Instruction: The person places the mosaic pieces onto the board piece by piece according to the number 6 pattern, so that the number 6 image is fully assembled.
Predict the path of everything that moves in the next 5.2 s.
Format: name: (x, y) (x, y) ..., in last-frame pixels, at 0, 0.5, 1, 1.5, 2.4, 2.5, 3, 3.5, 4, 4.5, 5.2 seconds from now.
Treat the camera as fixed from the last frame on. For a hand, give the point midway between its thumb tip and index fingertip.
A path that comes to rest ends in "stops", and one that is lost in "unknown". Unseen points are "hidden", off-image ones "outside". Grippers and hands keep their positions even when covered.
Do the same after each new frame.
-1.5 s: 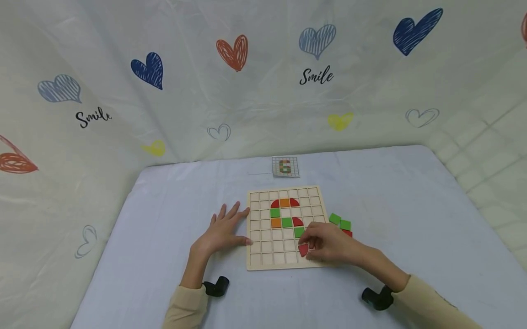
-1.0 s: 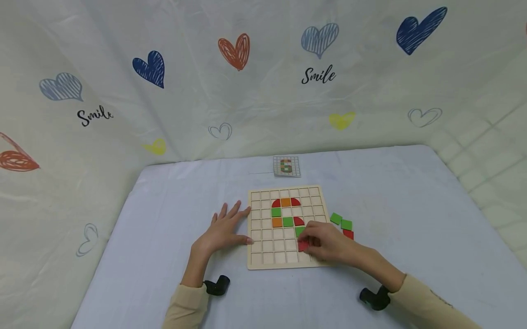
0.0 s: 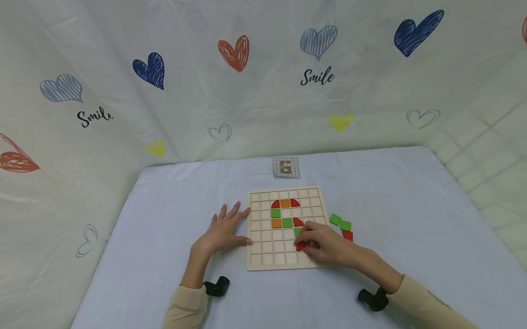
green square tile: (335, 219) (335, 219) (335, 219) (335, 219) (335, 218) (335, 219) (335, 218) (335, 219) (336, 221) (335, 220) (322, 224)
right hand: (306, 249) (308, 248) (309, 247) (326, 237) (341, 221) (341, 222) (339, 219) (338, 222) (341, 225) (341, 223) (327, 229)

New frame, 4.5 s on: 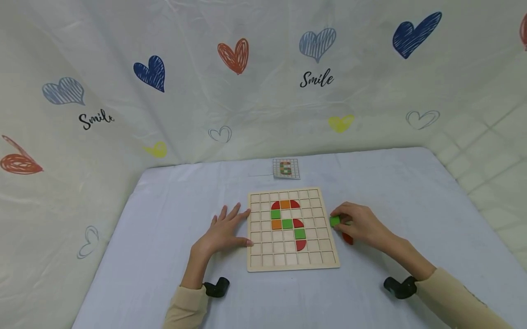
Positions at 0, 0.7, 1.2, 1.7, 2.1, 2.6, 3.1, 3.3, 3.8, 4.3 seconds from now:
green square tile: (335, 221) (321, 225) (310, 233) (299, 240) (293, 244) stops
right hand: (341, 224) (327, 230) (316, 235) (304, 243) (298, 248) (294, 249) (295, 250) (296, 250) (307, 241) (325, 236)

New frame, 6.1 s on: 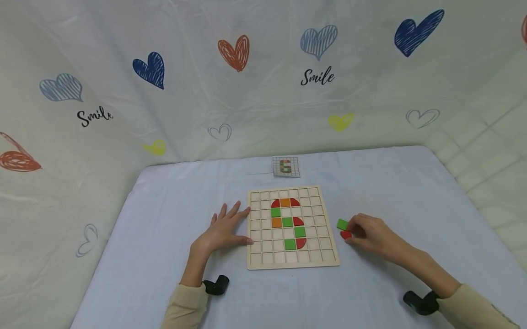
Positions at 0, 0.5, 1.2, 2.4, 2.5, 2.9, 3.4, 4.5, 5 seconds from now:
red quarter-circle tile: (346, 235) (344, 234) (341, 231) (300, 232) (296, 233) (283, 240) (281, 244) stops
right hand: (354, 239) (349, 238) (344, 237) (304, 236) (300, 237) (288, 240) (282, 243) (288, 246) (310, 237)

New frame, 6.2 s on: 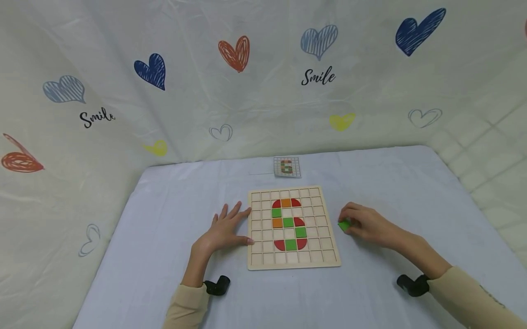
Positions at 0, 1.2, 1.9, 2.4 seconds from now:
green square tile: (344, 225) (341, 226) (318, 225) (303, 228)
right hand: (350, 229) (348, 228) (325, 228) (309, 231)

